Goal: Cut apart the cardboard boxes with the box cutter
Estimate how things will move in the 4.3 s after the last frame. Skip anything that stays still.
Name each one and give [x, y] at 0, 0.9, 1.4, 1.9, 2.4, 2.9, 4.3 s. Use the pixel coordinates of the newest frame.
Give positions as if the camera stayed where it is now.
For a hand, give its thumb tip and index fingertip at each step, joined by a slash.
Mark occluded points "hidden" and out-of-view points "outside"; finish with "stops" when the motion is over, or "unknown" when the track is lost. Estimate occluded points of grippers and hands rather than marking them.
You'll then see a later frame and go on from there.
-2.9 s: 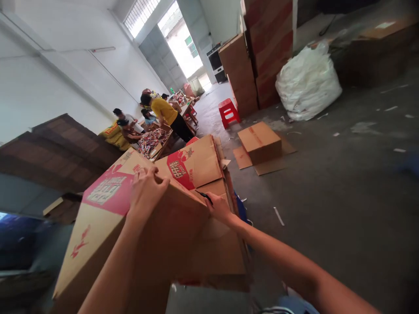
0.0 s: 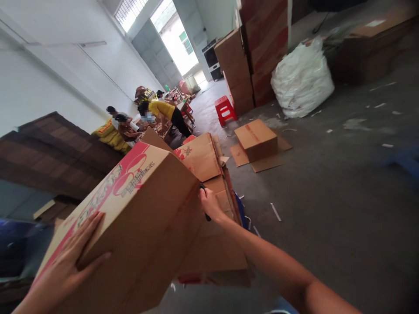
cardboard box with pink print: [124, 227] outside outside outside outside [114, 246] [128, 213]
black box cutter: [205, 201] outside outside outside [213, 299] [214, 207] [207, 180]
left hand: [108, 248]/[102, 215] outside outside outside [49, 313]/[46, 265] [113, 238]/[98, 211] [142, 190]/[124, 183]
right hand: [200, 190]/[198, 198] outside outside unknown

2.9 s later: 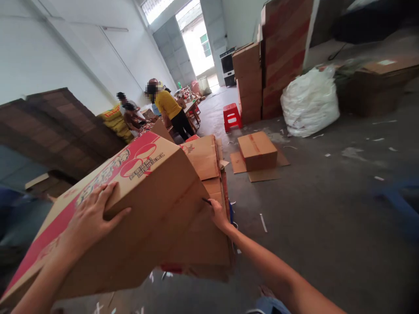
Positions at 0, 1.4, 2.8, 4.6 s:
cardboard box with pink print: [124, 214] [138, 190] [129, 201] [93, 254]
black box cutter: [209, 202] [207, 177] [173, 219] [129, 274]
left hand: [125, 207]/[115, 183] [153, 173]/[137, 165] [141, 184]/[123, 173] outside
right hand: [212, 206]/[208, 201] [203, 178]/[204, 176] [177, 211]/[177, 210] [130, 265]/[128, 265]

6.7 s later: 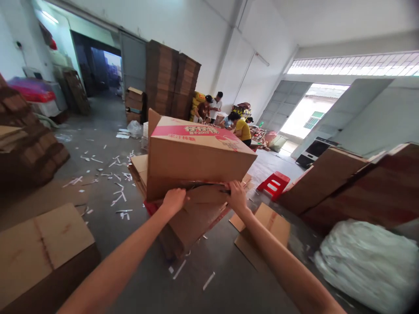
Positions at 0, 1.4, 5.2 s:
cardboard box with pink print: [200, 166] [238, 162] [191, 172]
black box cutter: [226, 190] [247, 208] [206, 202]
left hand: [189, 196]/[185, 196] [252, 160]/[247, 147] [169, 217]/[173, 211]
right hand: [229, 187]/[224, 185] [249, 208]/[246, 202] [208, 201]/[212, 202]

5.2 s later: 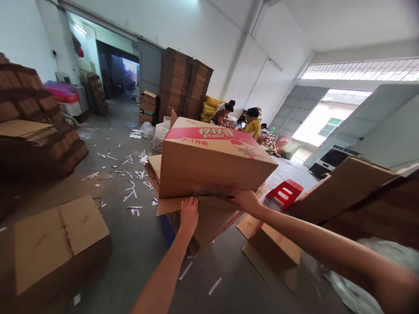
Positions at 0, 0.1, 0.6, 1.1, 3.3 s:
cardboard box with pink print: [215, 167] [216, 167] [212, 170] [218, 168] [250, 174]
black box cutter: [229, 197] [205, 192] [221, 194] [236, 197] [263, 219]
left hand: [194, 208]/[197, 203] [195, 208]/[198, 204] [189, 210]/[193, 207] [192, 211]/[197, 207] [259, 179]/[269, 175]
right hand: [232, 196]/[234, 198] [211, 194]/[214, 193] unknown

